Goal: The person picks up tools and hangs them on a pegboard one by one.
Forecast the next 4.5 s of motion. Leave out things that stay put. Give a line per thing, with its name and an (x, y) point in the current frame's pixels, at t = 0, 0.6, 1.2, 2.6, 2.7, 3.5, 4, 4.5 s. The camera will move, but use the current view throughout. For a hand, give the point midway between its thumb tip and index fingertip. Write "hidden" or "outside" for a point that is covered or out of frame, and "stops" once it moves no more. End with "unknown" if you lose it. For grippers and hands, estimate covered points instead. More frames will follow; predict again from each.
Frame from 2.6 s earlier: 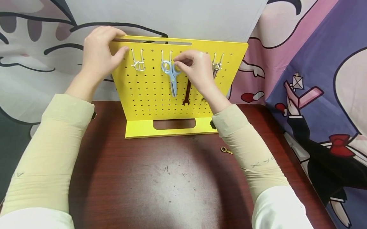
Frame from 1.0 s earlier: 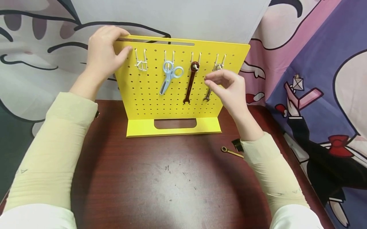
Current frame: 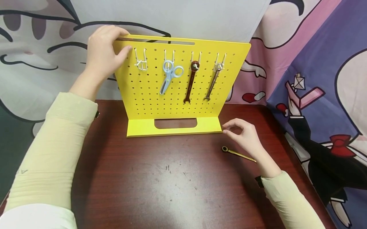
gold combination wrench: (241, 155) (241, 155) (240, 155) (238, 155) (238, 155) (222, 147) (203, 137) (186, 128)
right hand: (224, 129) (232, 145) (234, 153) (233, 156) (233, 156) (216, 145) (197, 135) (180, 125)

